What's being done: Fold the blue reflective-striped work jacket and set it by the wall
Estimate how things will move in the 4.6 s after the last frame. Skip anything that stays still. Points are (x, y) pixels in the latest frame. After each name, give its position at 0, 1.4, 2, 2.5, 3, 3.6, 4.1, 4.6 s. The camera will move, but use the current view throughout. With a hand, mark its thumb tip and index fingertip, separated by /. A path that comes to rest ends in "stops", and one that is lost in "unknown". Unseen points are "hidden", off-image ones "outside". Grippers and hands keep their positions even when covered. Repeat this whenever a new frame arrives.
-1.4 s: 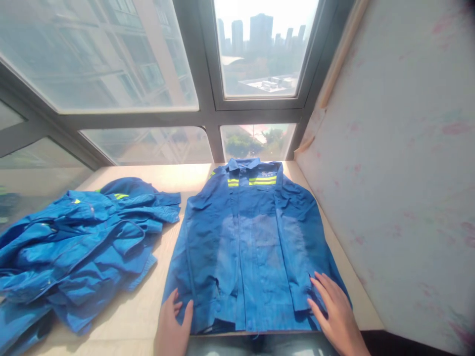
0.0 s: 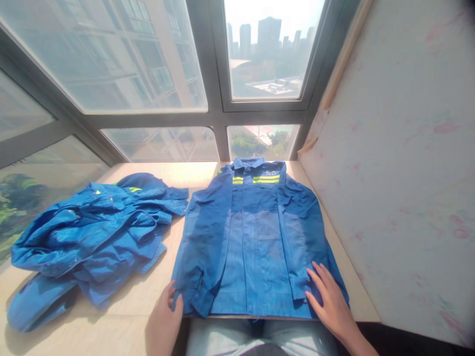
blue work jacket with reflective stripes: (256, 237) (251, 240) (252, 237) (248, 228) (247, 231) (247, 238) (249, 232) (236, 234)
left hand: (179, 293)/(176, 284) (312, 308)/(313, 297) (318, 309)/(320, 292) unknown
right hand: (310, 291)/(308, 271) (345, 290)/(342, 283) (277, 192)/(277, 186) (273, 171)/(274, 166) (300, 185)/(301, 183) (301, 189)/(303, 191) (293, 178)/(295, 178) (254, 190)/(247, 188)

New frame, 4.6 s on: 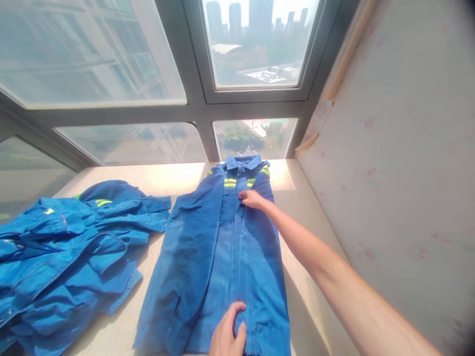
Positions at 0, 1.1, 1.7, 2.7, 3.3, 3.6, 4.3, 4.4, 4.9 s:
blue work jacket with reflective stripes: (226, 255) (226, 255) (248, 252) (251, 253) (249, 250) (250, 248) (246, 251) (241, 251) (215, 258)
left hand: (240, 325)/(245, 308) (236, 325)/(248, 297) (287, 318)/(290, 286) (285, 314)/(289, 288) (269, 286)/(271, 262) (272, 280)/(276, 260) (279, 305)/(279, 268) (273, 304)/(274, 268) (266, 328)/(274, 282)
right hand: (247, 198)/(240, 196) (253, 196)/(249, 193) (267, 194)/(270, 184) (275, 193)/(278, 193) (269, 189)/(269, 181) (296, 186)/(289, 178) (283, 196)/(279, 193) (276, 197)/(273, 193) (266, 189)/(263, 189)

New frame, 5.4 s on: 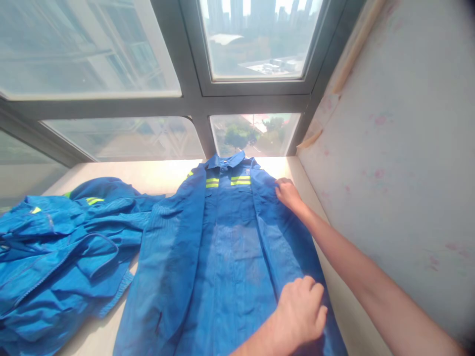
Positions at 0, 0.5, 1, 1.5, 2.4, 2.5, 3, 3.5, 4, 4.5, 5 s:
left hand: (325, 309)/(320, 293) (258, 215)/(255, 200) (259, 217)/(259, 204) (259, 216)/(259, 206) (258, 216)/(259, 207) (258, 217)/(259, 207) (258, 217)/(258, 204) (258, 216)/(256, 205) (253, 214)/(255, 209) (249, 211)/(251, 202) (243, 203)/(245, 194)
right hand: (267, 190)/(265, 186) (250, 194)/(251, 189) (256, 185)/(259, 183) (252, 188)/(253, 183) (243, 191)/(247, 186) (244, 192)/(247, 189) (247, 190)/(250, 188) (249, 192)/(250, 188) (254, 194)/(252, 191) (254, 208)/(250, 204) (261, 204)/(254, 201)

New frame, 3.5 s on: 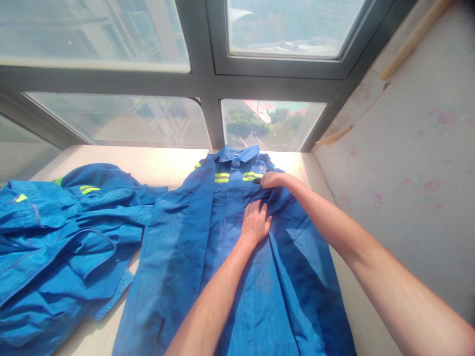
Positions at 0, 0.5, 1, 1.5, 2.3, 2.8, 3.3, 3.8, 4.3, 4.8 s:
left hand: (270, 217)/(267, 204) (264, 214)/(266, 209) (260, 211)/(262, 201) (252, 201)/(255, 191) (259, 192)/(259, 192) (259, 191)/(259, 192) (259, 190)/(259, 193) (260, 189)/(260, 193) (256, 188)/(260, 188) (258, 192)/(263, 189)
right hand: (259, 190)/(261, 185) (265, 193)/(263, 188) (266, 208)/(260, 203) (273, 203)/(265, 199) (269, 198)/(261, 197) (269, 201)/(260, 198) (266, 201)/(263, 198) (266, 203)/(265, 197) (272, 197)/(268, 194) (275, 182)/(272, 181)

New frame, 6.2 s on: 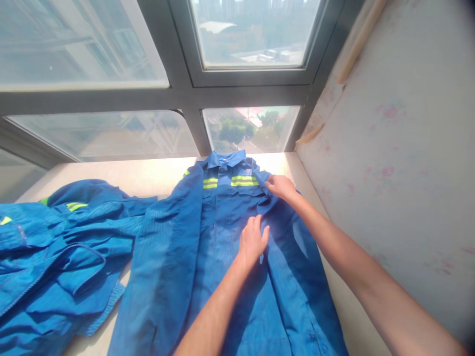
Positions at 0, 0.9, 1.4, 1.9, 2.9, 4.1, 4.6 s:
blue work jacket with reflective stripes: (226, 253) (226, 258) (225, 267) (225, 264) (204, 271) (249, 258) (263, 268)
left hand: (264, 227)/(262, 216) (287, 333)/(275, 283) (347, 349)/(339, 330) (335, 339)/(335, 331) (222, 349)/(229, 318) (310, 355)/(306, 317) (196, 355)/(201, 348)
right hand: (265, 185)/(267, 186) (268, 198)/(268, 188) (297, 195)/(298, 190) (289, 194)/(288, 195) (223, 211)/(221, 199) (268, 209)/(262, 198) (279, 213)/(272, 201)

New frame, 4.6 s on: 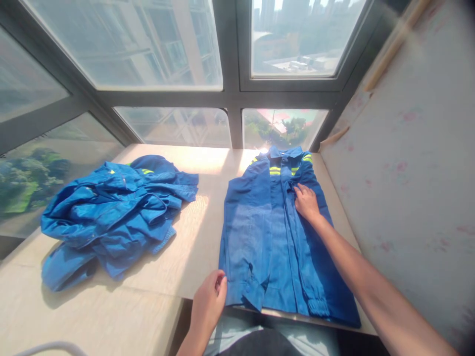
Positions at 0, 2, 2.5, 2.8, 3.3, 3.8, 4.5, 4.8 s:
blue work jacket with reflective stripes: (278, 235) (281, 230) (279, 229) (281, 232) (286, 232) (285, 231) (263, 229) (264, 231)
left hand: (224, 278)/(226, 277) (230, 287)/(230, 274) (231, 291)/(228, 273) unknown

